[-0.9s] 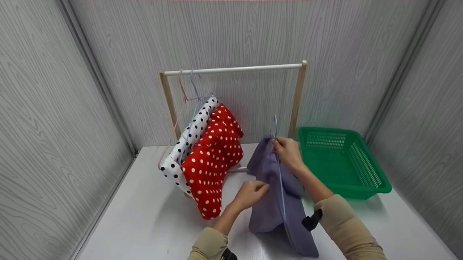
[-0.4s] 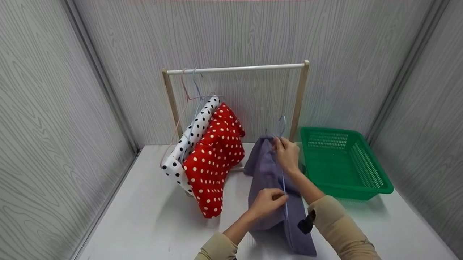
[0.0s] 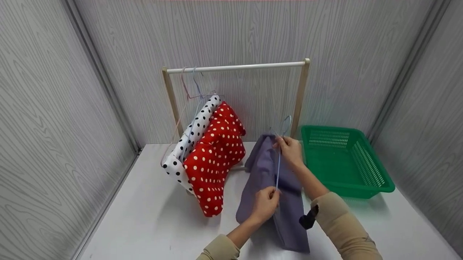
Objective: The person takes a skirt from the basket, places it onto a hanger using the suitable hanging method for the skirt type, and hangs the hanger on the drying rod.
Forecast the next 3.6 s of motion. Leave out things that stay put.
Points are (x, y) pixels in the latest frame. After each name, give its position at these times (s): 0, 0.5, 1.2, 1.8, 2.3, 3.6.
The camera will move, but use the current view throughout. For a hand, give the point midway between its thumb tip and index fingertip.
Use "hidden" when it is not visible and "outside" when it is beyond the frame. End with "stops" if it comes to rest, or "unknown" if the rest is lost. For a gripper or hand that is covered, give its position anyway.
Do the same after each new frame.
purple skirt on a blue hanger: (275, 183) (276, 182) (273, 168) (257, 138) (238, 131) hidden
left hand: (278, 189) (267, 185) (251, 169) (243, 141) (227, 124) unknown
right hand: (274, 136) (276, 137) (318, 168) (316, 178) (315, 180) unknown

